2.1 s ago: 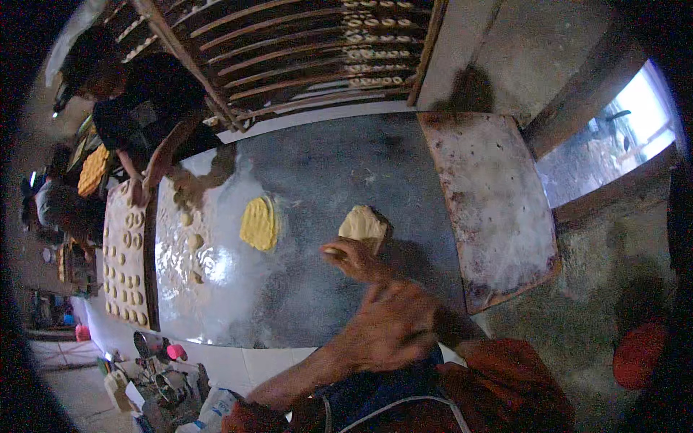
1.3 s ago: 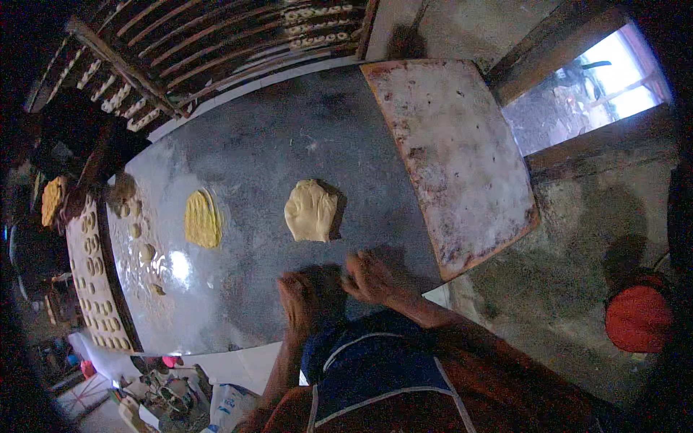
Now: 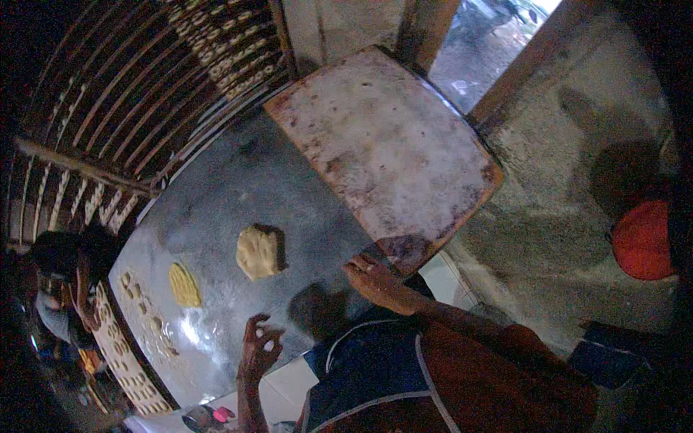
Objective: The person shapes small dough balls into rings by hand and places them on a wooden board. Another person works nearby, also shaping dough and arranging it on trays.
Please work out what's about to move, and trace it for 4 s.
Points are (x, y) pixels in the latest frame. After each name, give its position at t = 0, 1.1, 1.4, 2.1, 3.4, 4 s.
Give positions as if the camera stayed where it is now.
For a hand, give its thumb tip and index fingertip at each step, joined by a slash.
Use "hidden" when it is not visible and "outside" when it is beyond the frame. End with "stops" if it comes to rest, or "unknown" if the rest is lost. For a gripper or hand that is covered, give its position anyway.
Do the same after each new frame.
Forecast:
large pale dough lump: (258, 251) (258, 251) (255, 254) (263, 259) (260, 273) (260, 273)
small dough ball: (269, 345) (383, 214) stops
left hand: (277, 342)/(280, 329) (276, 295)/(258, 291) (276, 284)/(286, 282) (277, 265)/(289, 263) (256, 305)/(245, 304) (282, 306)/(281, 305)
right hand: (349, 282)/(345, 267) (335, 284)/(329, 248) (277, 274)/(266, 251) (297, 290)/(304, 278) (309, 282)/(304, 271) (326, 267)/(323, 254)

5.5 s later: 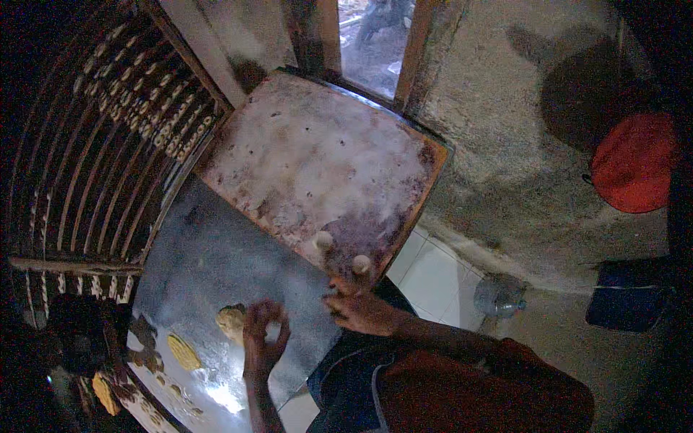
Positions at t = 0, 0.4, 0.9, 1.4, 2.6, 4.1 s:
large pale dough lump: (231, 322) (231, 322) (231, 322) (238, 326) (232, 342) (232, 342)
small dough ball: (273, 328) (334, 233) stops
left hand: (284, 324)/(278, 309) (351, 229)/(324, 187) (271, 352)/(243, 354) (267, 358)/(267, 353) (281, 307)/(280, 298) (268, 379)/(257, 376)
right hand: (337, 317)/(328, 295) (379, 252)/(403, 211) (308, 330)/(295, 305) (252, 327)/(259, 332) (263, 326)/(261, 324) (282, 377)/(261, 361)

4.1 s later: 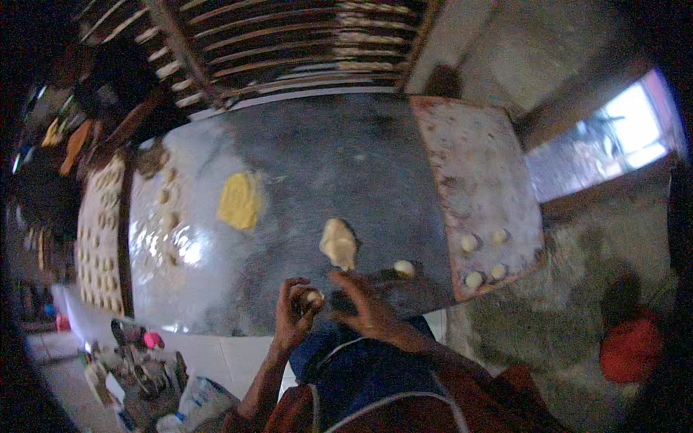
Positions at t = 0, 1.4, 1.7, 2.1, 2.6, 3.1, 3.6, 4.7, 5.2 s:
small dough ball: (311, 298) hidden (290, 292) (318, 289) (289, 291) hidden hidden (426, 245) (468, 240)
small dough ball: (404, 268) (371, 281) (386, 276) (408, 270) (408, 270) (398, 291) (382, 265) hidden (474, 277)
left hand: (317, 301)/(307, 289) (309, 282)/(302, 277) (292, 292)/(290, 282) (325, 287)/(323, 283) (298, 295)/(297, 285) (302, 291)/(295, 283) (287, 278)/(277, 268) (447, 257)/(465, 239) (497, 254)/(510, 226)
right hand: (338, 310)/(339, 281) (373, 279)/(381, 268) (389, 267)/(397, 256) (331, 299)/(331, 278) (335, 282)/(330, 264) (391, 285)/(394, 266) (388, 264)/(396, 254) (439, 295)/(452, 276) (507, 275)/(533, 276)

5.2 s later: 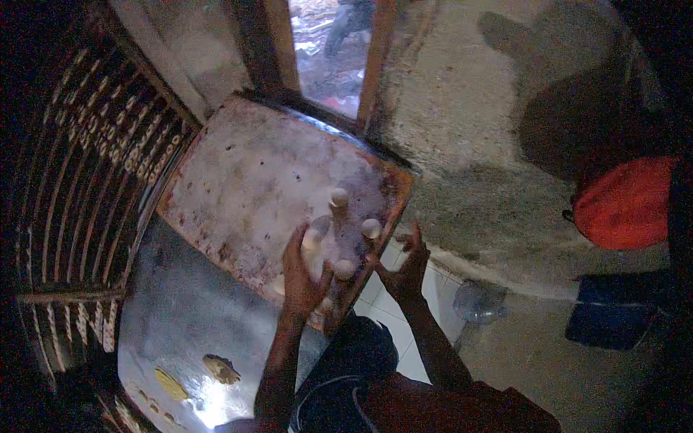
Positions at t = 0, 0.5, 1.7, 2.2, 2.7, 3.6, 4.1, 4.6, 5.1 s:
large pale dough lump: (220, 369) (222, 368) (212, 346) (213, 352) (190, 355) (203, 361) stops
small dough ball: hidden hidden hidden (247, 376) hidden hidden (283, 352) (280, 339) (277, 325)
left hand: (328, 262)/(305, 230) (244, 379)/(214, 372) (188, 355)/(184, 346) (232, 348)/(241, 347) (221, 355)/(207, 351) (230, 382)/(229, 385) (251, 386)/(247, 386) (249, 379)/(244, 380) (239, 399)/(237, 398)
right hand: (367, 259)/(405, 225) (269, 366)/(249, 351) (235, 358)/(243, 355) (251, 385)/(248, 377) (181, 354)/(184, 355) (258, 370)/(249, 355) (258, 355)/(252, 345) (263, 353)/(257, 345) (274, 334)/(267, 327)

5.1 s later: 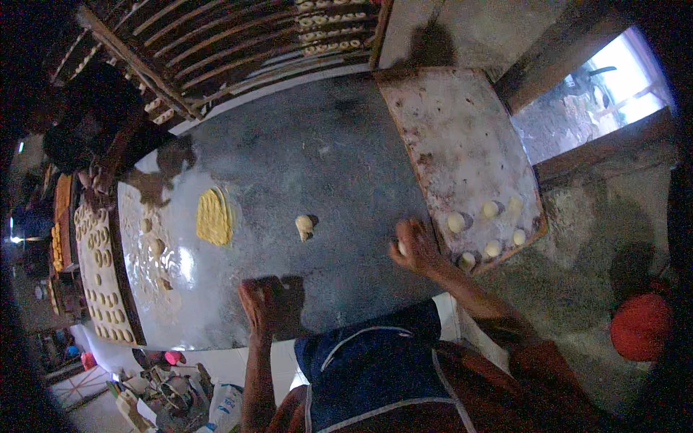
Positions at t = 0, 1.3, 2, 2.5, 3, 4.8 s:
small dough ball: (456, 222) (456, 222) (456, 222) (456, 222) (456, 222) (446, 203)
small dough ball: (403, 248) hidden hidden hidden hidden (466, 261)
left hand: (271, 290)/(266, 287) (277, 277)/(264, 275) (255, 278)/(246, 276) (265, 298)/(257, 294) (309, 301)/(314, 288) (281, 293)/(273, 282)
right hand: (388, 254)/(394, 244) (378, 258)/(384, 238) (369, 240)/(377, 229) (385, 254)/(390, 246) (387, 272)/(391, 259) (437, 208)/(441, 197)

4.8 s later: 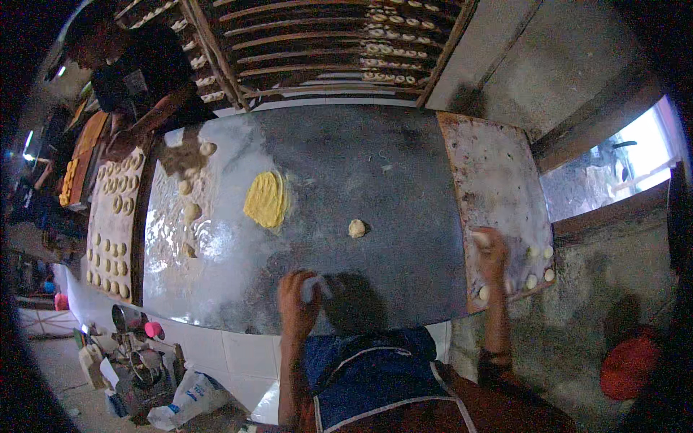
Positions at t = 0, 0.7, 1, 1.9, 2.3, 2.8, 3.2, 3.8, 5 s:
large pale dough lump: (356, 228) (356, 228) (352, 228) (337, 235) (332, 233) (349, 233) (351, 229) hidden (403, 288)
small dough ball: (482, 238) (415, 294) (389, 279) hidden hidden hidden (509, 258) stops
left hand: (320, 284)/(316, 272) (359, 249)/(362, 234) (350, 243)/(353, 228) (338, 235)/(335, 227) (313, 236)/(309, 227) (324, 239)/(321, 229) (314, 243)/(309, 230) (314, 250)/(308, 241) (315, 249)/(307, 241)
right hand: (473, 241)/(479, 232) (404, 291)/(412, 282) (380, 263)/(397, 246) (409, 271)/(414, 262) (418, 278)/(422, 267) (513, 253)/(525, 249) (354, 235)/(359, 209) (359, 261)/(364, 254) (392, 280)/(407, 277)

